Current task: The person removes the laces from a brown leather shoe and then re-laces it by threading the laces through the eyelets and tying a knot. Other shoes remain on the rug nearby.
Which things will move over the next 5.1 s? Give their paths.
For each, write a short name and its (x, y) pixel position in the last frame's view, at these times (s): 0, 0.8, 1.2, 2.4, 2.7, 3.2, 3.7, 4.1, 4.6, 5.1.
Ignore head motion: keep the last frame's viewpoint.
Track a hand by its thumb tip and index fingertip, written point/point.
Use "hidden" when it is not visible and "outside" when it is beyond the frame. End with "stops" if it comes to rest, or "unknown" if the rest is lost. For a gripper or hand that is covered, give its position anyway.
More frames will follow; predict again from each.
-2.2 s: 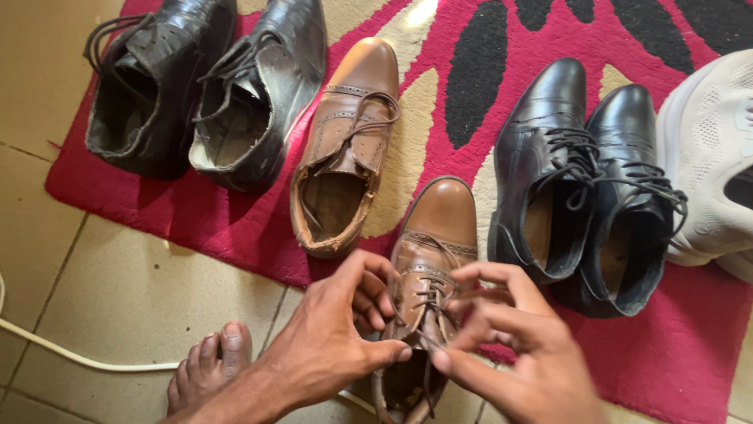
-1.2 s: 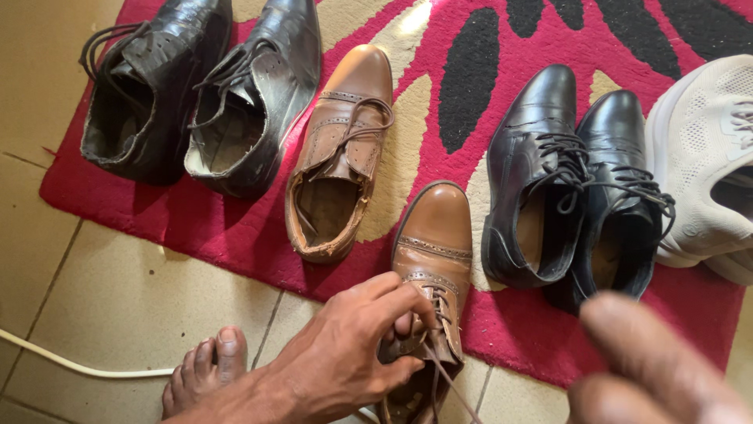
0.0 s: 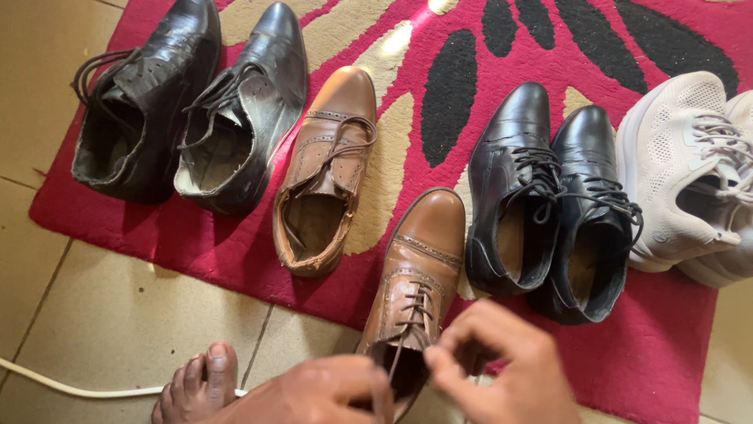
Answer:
left hand: outside (351, 365)/(324, 330) (388, 359)/(380, 325) (413, 339)/(424, 366) (417, 339)/(422, 375) (421, 346)/(420, 382) (419, 336)/(412, 318) (426, 345)/(410, 339) (324, 372)/(328, 361) (349, 394)/(336, 364)
right hand: (433, 355)/(446, 351) (556, 312)/(523, 293) (512, 322)/(497, 298) (457, 333)/(457, 318) (446, 338)/(449, 322) (444, 355)/(440, 336) (435, 357)/(436, 333) (433, 355)/(438, 330) (435, 357)/(459, 318) (431, 352)/(443, 334)

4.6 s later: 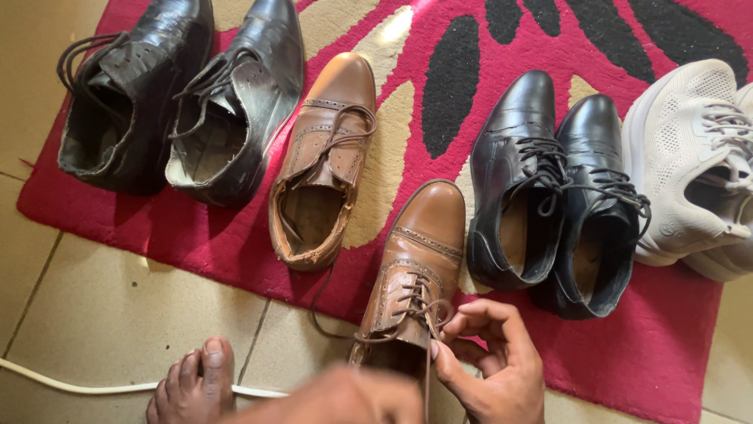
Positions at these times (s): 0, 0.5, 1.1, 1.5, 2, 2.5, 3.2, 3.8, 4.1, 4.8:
brown shoelace: (418, 311) (414, 313) (414, 305) (415, 311) (411, 316) (421, 323) (433, 329) (465, 344) (426, 339) (414, 310)
left hand: (322, 365)/(326, 354) (347, 388)/(334, 357) (382, 324)/(386, 294) (397, 346)/(390, 296) (381, 351)/(370, 337) (434, 420)/(447, 395) (420, 314)/(462, 309) (437, 344)/(460, 326) (456, 337)/(491, 281) (361, 309)/(392, 273)
right hand: (436, 350)/(461, 311) (432, 345)/(444, 328) (436, 344)/(445, 308) (422, 347)/(437, 298) (422, 353)/(426, 333) (512, 325)/(495, 260) (420, 359)/(418, 350) (437, 325)/(443, 298) (422, 364)/(415, 282) (476, 301)/(440, 285)

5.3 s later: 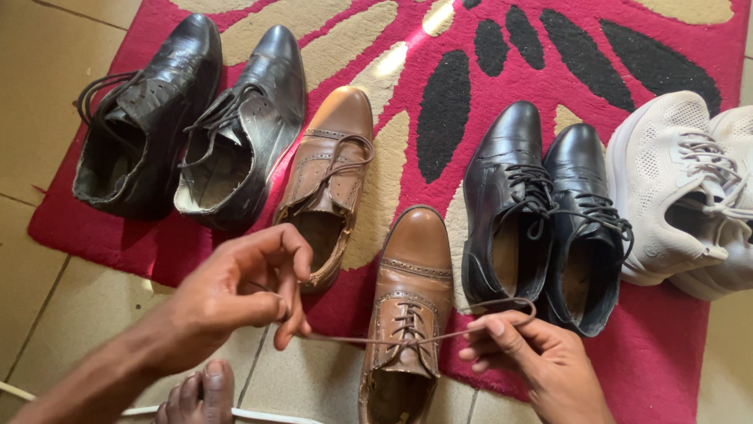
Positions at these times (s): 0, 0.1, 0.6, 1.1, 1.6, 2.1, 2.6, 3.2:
brown shoelace: (407, 342) (405, 340) (404, 342) (412, 339) (416, 326) (416, 335) (421, 333) (408, 335)
left hand: (290, 308)/(306, 277) (278, 304)/(295, 274) (350, 229)/(373, 205) (420, 233)/(420, 187) (410, 313)/(404, 291) (390, 293)/(408, 283) (392, 312)/(415, 301) (423, 340)/(454, 317)
right hand: (499, 324)/(473, 329) (501, 327)/(477, 333) (487, 289)/(461, 272) (420, 321)/(398, 320) (427, 316)/(410, 297) (474, 299)/(488, 291) (460, 329)/(449, 324) (415, 356)/(411, 341)

